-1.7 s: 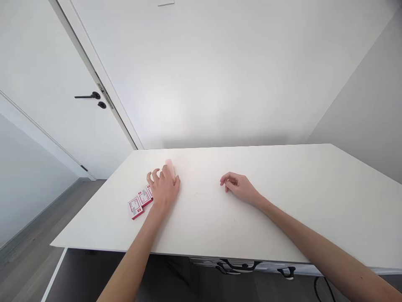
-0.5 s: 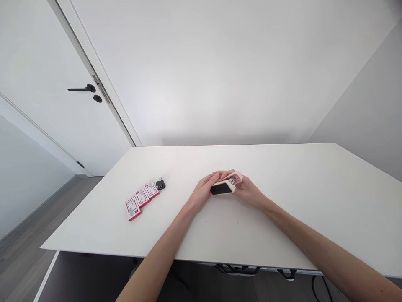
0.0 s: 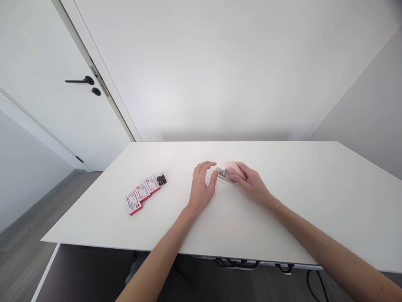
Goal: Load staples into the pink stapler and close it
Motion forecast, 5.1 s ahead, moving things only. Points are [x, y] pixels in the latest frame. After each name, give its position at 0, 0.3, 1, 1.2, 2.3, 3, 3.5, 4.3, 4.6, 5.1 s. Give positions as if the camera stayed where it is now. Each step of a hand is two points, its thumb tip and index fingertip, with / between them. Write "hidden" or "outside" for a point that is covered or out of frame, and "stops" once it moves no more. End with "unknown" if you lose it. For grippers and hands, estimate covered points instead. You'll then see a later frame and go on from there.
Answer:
pink stapler: [231, 172] [229, 179] [230, 179] [229, 180] [231, 176] [218, 177] [219, 178] [216, 180] stops
red and white staple box: [134, 202] [134, 202] [134, 202] [134, 202] [134, 202] [134, 202] [131, 207] [179, 201] [213, 198] [212, 195]
left hand: [216, 172]/[217, 166] [224, 182]/[225, 181] [224, 181]/[223, 185] [225, 181]/[223, 184] [221, 180]/[221, 179] [184, 189]/[184, 183] [143, 211]/[131, 192] [187, 207]/[173, 189] [223, 208]/[210, 183] [215, 201]/[211, 191]
right hand: [230, 174]/[229, 171] [226, 182]/[224, 178] [227, 179]/[225, 180] [230, 177]/[229, 180] [241, 173]/[236, 173] [236, 179]/[236, 171] [234, 182]/[234, 175] [233, 180]/[234, 187] [221, 201]/[213, 198] [225, 194]/[214, 188]

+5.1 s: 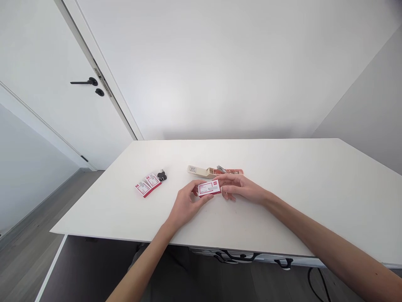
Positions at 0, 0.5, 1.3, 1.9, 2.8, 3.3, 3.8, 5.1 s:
red and white staple box: [209, 188] [212, 193] [216, 185] [215, 182] [213, 183] [216, 185] [216, 192] [154, 194]
strip of metal staples: hidden hidden [205, 188] [205, 188] [207, 201] stops
left hand: [212, 195]/[209, 186] [217, 202]/[211, 190] [212, 193]/[211, 182] [202, 190]/[207, 178] [199, 189]/[205, 180] [203, 186]/[207, 189] [208, 193]/[211, 198] [154, 199]/[148, 194]
right hand: [222, 188]/[211, 183] [218, 193]/[213, 191] [225, 179]/[222, 179] [228, 176]/[223, 179] [228, 179]/[224, 186] [228, 176]/[225, 182] [225, 190]/[219, 185] [219, 192]/[213, 189]

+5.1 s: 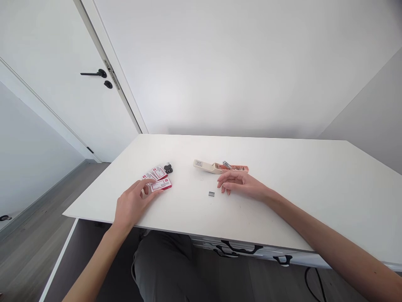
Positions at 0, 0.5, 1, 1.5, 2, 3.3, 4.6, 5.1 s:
red and white staple box: [160, 185] [168, 183] stops
strip of metal staples: [212, 194] [212, 194] [213, 195] [236, 160] [249, 157] [234, 167] [239, 161] [248, 156]
left hand: [161, 189]/[154, 184] [173, 187]/[170, 183] [203, 176]/[206, 164] [203, 179]/[204, 170] [205, 183]/[209, 172] stops
right hand: [224, 185]/[218, 183] [217, 200]/[210, 192] [216, 196]/[214, 195] [238, 163]/[236, 163] [252, 155]/[250, 159] [236, 168]/[235, 172] [240, 161]/[230, 161] [249, 153]/[239, 152]

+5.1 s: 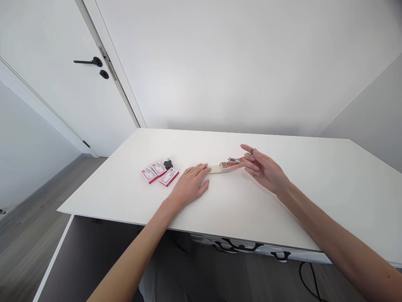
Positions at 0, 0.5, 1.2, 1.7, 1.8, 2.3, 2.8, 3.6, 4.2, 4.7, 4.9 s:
strip of metal staples: [252, 152] [247, 154] [247, 155] [240, 160] [239, 162] [238, 165] [240, 165] [240, 166] hidden hidden hidden
left hand: [207, 181]/[211, 170] [207, 180]/[212, 170] [208, 181]/[214, 171] [209, 179]/[215, 177] stops
right hand: [253, 149]/[242, 148] [249, 154]/[239, 149] [246, 157]/[243, 154] [243, 162]/[237, 162] [243, 163]/[236, 163] [241, 166]/[236, 166] [242, 165]/[238, 166] [242, 166]/[239, 167] [248, 157]/[244, 161] [251, 152]/[249, 150] [242, 164]/[239, 158]

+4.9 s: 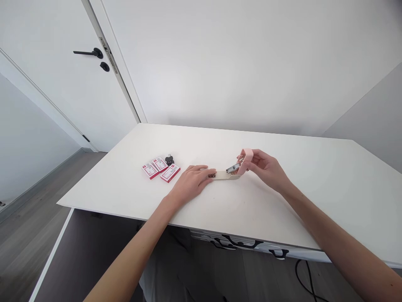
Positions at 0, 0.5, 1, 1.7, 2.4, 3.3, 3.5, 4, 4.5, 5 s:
pink stapler: [236, 169] [233, 174] [231, 179] [233, 164] [224, 171] [237, 167] stops
red and white staple box: [170, 173] [170, 173] [170, 173] [189, 177] [216, 182] [236, 180] stops
red and white staple box: [150, 169] [150, 169] [150, 169] [150, 169] [150, 169] [151, 169] [151, 170] [192, 173] [215, 172] hidden
red and white staple box: [160, 164] [160, 164] [160, 164] [160, 164] [160, 164] [160, 164] [160, 165] [207, 171] [228, 170] [230, 169]
left hand: [212, 179]/[216, 174] [217, 186]/[216, 178] [219, 190]/[216, 183] [185, 175]/[184, 163] [206, 199]/[215, 182] [163, 172]/[150, 156] [163, 172]/[151, 157] [205, 181]/[198, 160] [229, 184]/[220, 155] [243, 185]/[234, 149]
right hand: [246, 161]/[242, 155] [239, 170]/[236, 168] [228, 183]/[224, 176] [234, 172]/[234, 149] [229, 197]/[228, 154] [244, 158]/[242, 145] [244, 156]/[241, 147] [242, 158]/[235, 149] [239, 159]/[230, 151] [237, 160]/[233, 151]

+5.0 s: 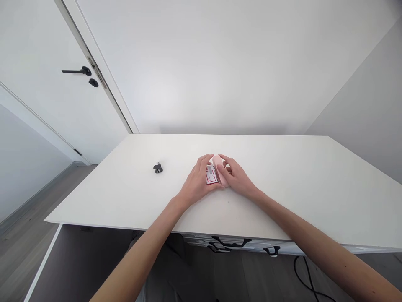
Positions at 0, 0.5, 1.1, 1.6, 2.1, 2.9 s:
small black binder clips: [158, 168] [158, 168] [158, 168] [158, 168] [158, 168] [187, 168]
left hand: [226, 188]/[216, 156] [212, 189]/[198, 159] [209, 188]/[199, 165] [212, 189]/[206, 167] [211, 188]/[204, 163] [176, 182]/[184, 162]

